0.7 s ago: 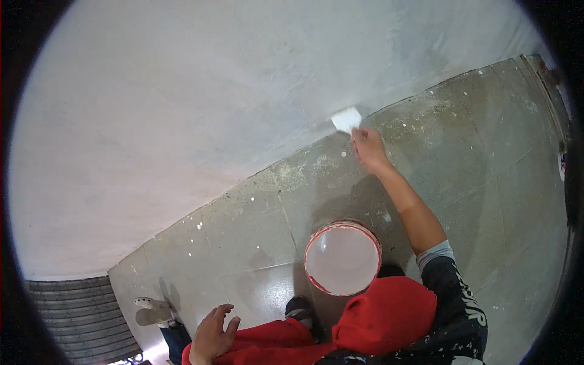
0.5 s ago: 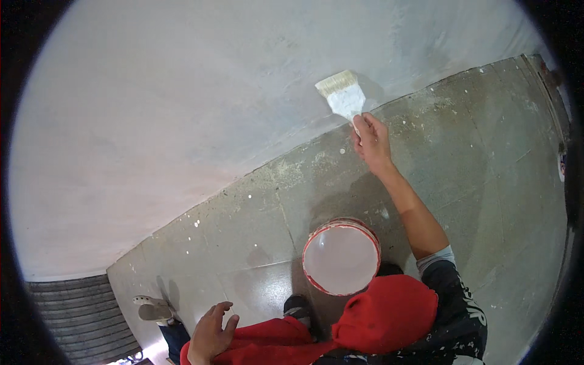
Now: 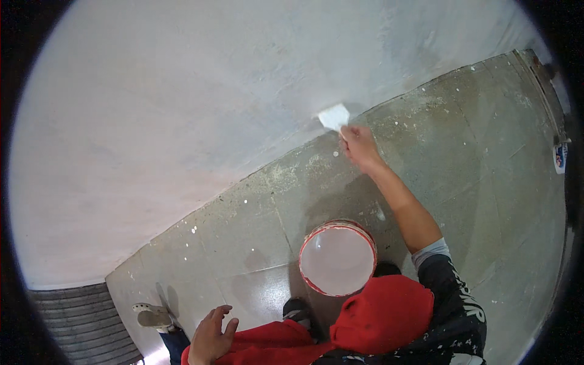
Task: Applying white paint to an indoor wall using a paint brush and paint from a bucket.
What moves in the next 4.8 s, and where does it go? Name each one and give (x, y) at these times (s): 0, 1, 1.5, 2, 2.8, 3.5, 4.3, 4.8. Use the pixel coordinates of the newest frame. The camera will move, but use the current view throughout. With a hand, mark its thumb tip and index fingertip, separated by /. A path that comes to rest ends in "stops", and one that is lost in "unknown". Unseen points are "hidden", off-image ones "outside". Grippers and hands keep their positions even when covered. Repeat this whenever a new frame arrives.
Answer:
white paint brush: (336, 120) (320, 215) (343, 253) (335, 243) (349, 254) (369, 251) (335, 85) outside
left hand: (235, 320)/(227, 308) (245, 342)/(235, 322) (243, 349)/(234, 325) (241, 349)/(234, 326) (243, 348)/(234, 325) (243, 348)/(236, 324) (240, 345)/(232, 322) (244, 346)/(235, 324)
right hand: (342, 128)/(342, 139) (343, 204)/(339, 198) (365, 254)/(349, 249) (356, 247)/(348, 242) (363, 245)/(370, 245) (383, 239)/(387, 252) (356, 107)/(356, 123) (322, 5)/(321, 26)

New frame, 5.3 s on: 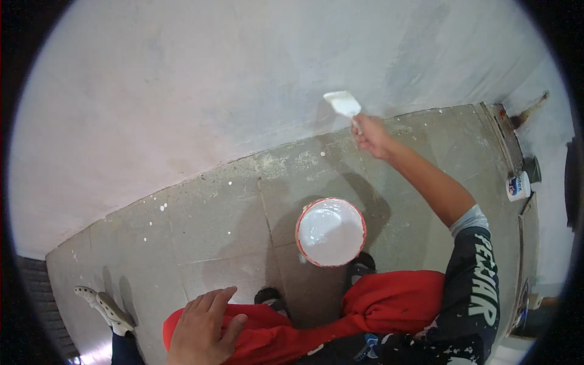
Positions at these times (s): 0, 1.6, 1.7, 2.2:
white paint brush: (347, 107) (323, 129) (313, 104) (304, 117)
right hand: (353, 113)/(352, 121) (328, 135)/(329, 145) (319, 111)/(319, 121) (308, 126)/(308, 133)

